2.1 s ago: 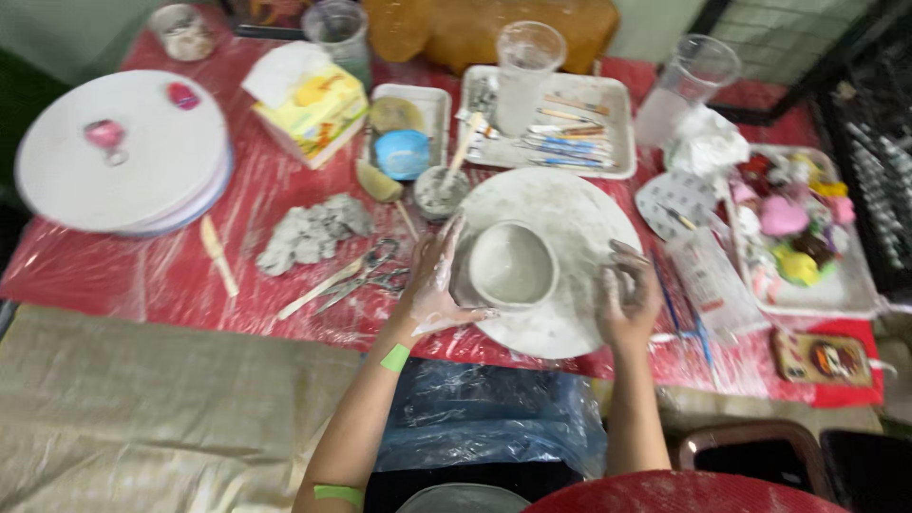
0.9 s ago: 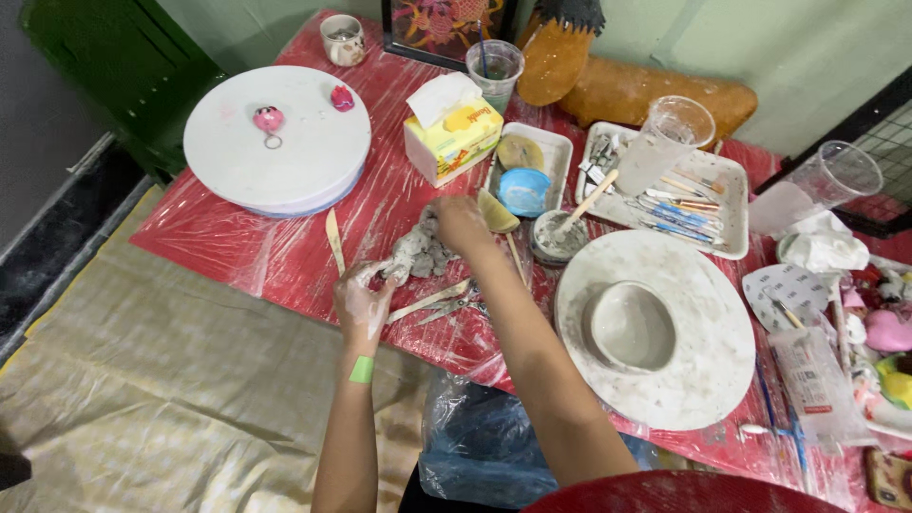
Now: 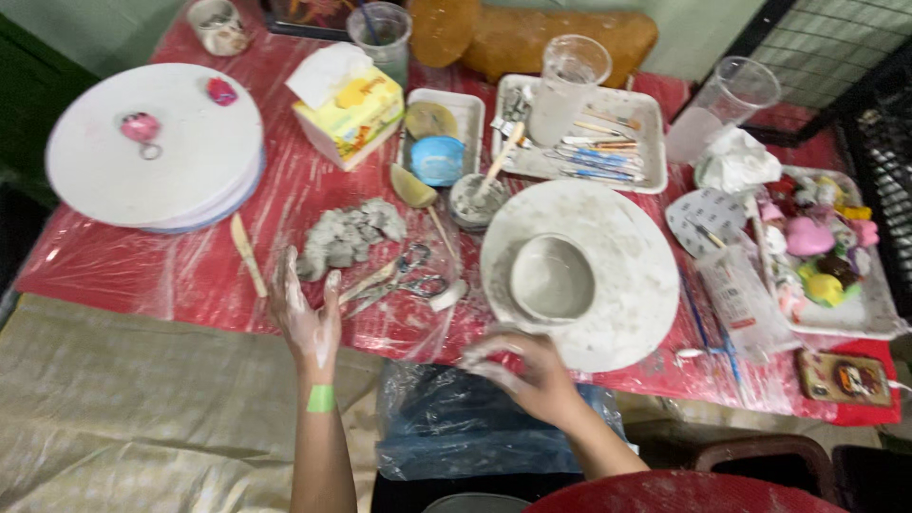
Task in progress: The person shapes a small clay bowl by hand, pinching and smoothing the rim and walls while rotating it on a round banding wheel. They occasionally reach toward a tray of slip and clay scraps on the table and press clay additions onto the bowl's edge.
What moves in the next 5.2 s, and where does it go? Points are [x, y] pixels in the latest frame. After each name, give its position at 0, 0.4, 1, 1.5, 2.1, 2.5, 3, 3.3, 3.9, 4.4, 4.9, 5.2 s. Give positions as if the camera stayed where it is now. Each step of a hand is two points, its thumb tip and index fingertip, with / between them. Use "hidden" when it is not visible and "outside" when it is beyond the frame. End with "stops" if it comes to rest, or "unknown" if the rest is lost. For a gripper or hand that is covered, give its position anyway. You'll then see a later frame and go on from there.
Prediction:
left hand: [334, 276]/[292, 250] [514, 337]/[516, 304] [525, 335]/[525, 312] [529, 340]/[531, 316] [529, 335]/[527, 318] [520, 342]/[525, 319] [512, 333]/[524, 316] [528, 333]/[525, 319] [525, 335]/[518, 318] [492, 320]/[494, 262] [331, 252]/[309, 227] [345, 258]/[324, 241]
right hand: [481, 369]/[477, 359] [571, 355]/[592, 333] [539, 333]/[549, 307] [549, 340]/[547, 306] [550, 340]/[547, 310] [548, 345]/[545, 312] [544, 348]/[542, 312] [545, 347]/[542, 311] [545, 345]/[541, 311] [546, 334]/[547, 301] [380, 219]/[369, 196] [379, 212]/[360, 203]

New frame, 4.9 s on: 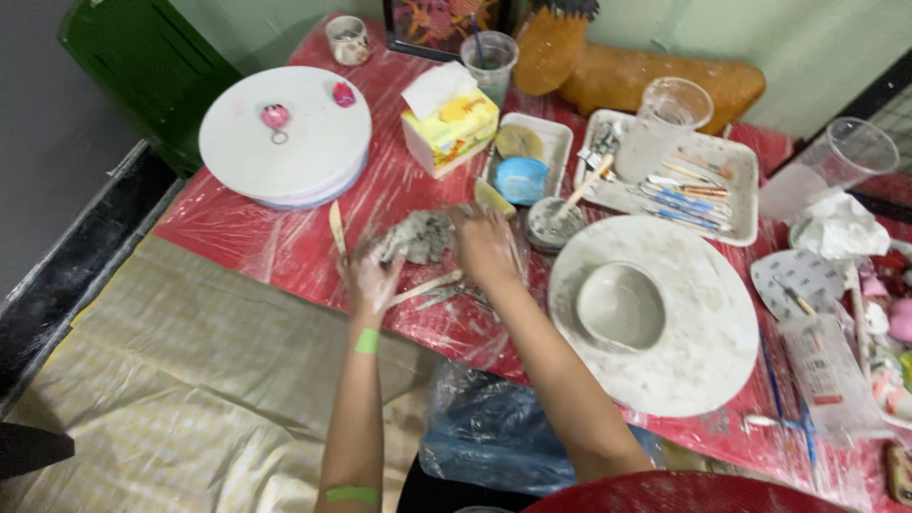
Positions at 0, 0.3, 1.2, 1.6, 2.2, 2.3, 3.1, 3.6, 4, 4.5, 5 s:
left hand: [403, 255]/[388, 229] [415, 263]/[399, 244] [564, 482]/[572, 464] outside [571, 359]/[582, 321] [577, 362]/[585, 326] [585, 366]/[588, 342] stops
right hand: [454, 232]/[448, 210] [453, 226]/[437, 214] [597, 460]/[593, 440] [611, 500]/[600, 491] [589, 363]/[616, 330] [589, 357]/[609, 332] [600, 367]/[619, 341] [599, 366]/[621, 344] [603, 360]/[615, 342] stops

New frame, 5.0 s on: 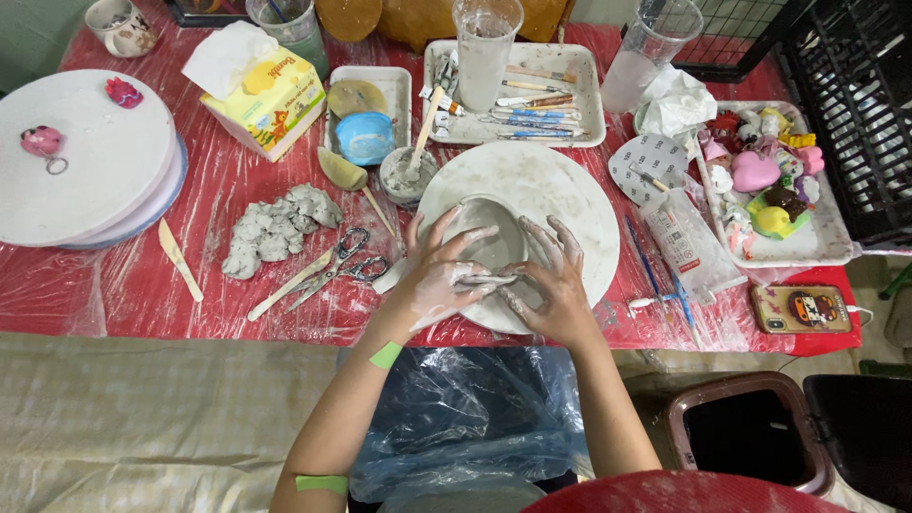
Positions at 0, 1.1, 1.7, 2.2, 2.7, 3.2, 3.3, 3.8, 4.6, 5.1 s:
left hand: [485, 298]/[484, 281] [472, 307]/[471, 287] [471, 301]/[474, 284] [473, 303]/[474, 285] [494, 300]/[496, 287] [453, 291]/[466, 278] [458, 297]/[468, 283] [475, 307]/[490, 276] [405, 279]/[406, 230] [290, 205]/[285, 187]
right hand: [505, 295]/[508, 272] [504, 300]/[501, 273] [490, 295]/[494, 274] [496, 299]/[499, 278] [511, 301]/[511, 277] [498, 300]/[503, 278] [498, 298]/[499, 281] [527, 307]/[517, 282] [544, 291]/[542, 262] [416, 290]/[411, 264]

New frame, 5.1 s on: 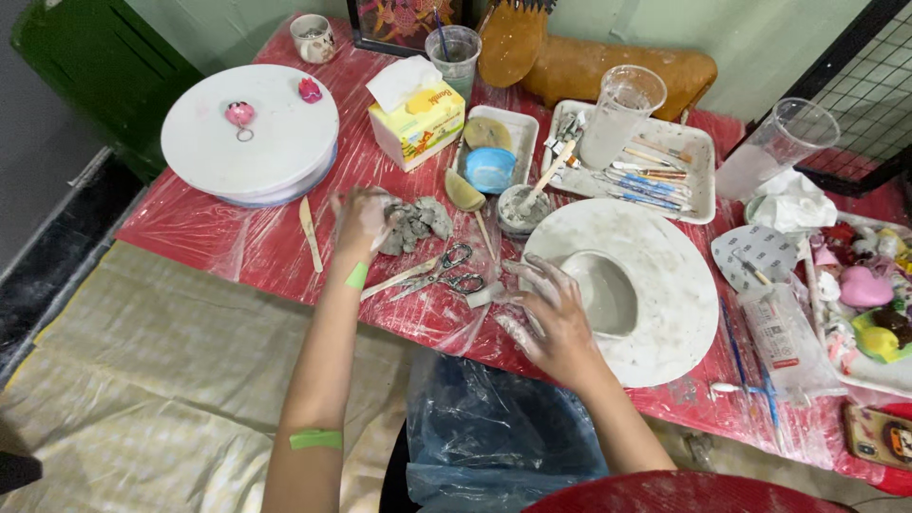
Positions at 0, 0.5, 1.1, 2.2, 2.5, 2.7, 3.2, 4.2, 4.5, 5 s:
left hand: [397, 216]/[398, 199] [392, 202]/[395, 197] [563, 412]/[564, 360] [562, 363]/[566, 338] [561, 363]/[566, 336] [568, 361]/[569, 341] [570, 367]/[572, 345] [563, 364]/[572, 347] [561, 371]/[573, 344] [561, 358]/[568, 341]
right hand: [504, 322]/[507, 298] [540, 347]/[539, 327] [559, 420]/[570, 402] [581, 359]/[596, 352] [576, 360]/[599, 338] [587, 360]/[597, 335] [586, 358]/[593, 339] [589, 370]/[593, 339] [572, 356]/[593, 340] [587, 370]/[589, 337]

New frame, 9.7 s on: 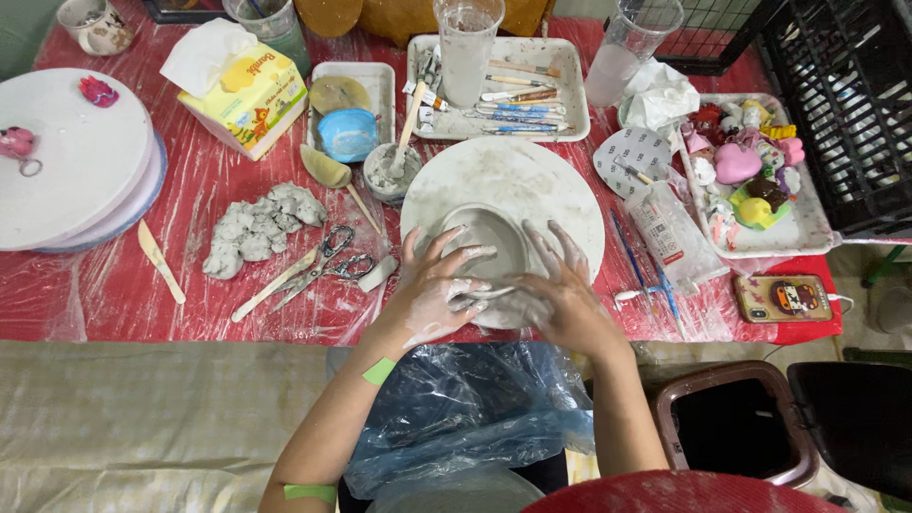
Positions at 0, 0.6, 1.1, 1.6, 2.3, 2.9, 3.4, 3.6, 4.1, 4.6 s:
left hand: [481, 312]/[484, 298] [497, 324]/[504, 264] [488, 314]/[467, 236] [488, 313]/[468, 233] [486, 312]/[466, 232] [487, 312]/[467, 230] [486, 311]/[466, 230] [487, 310]/[464, 227] stops

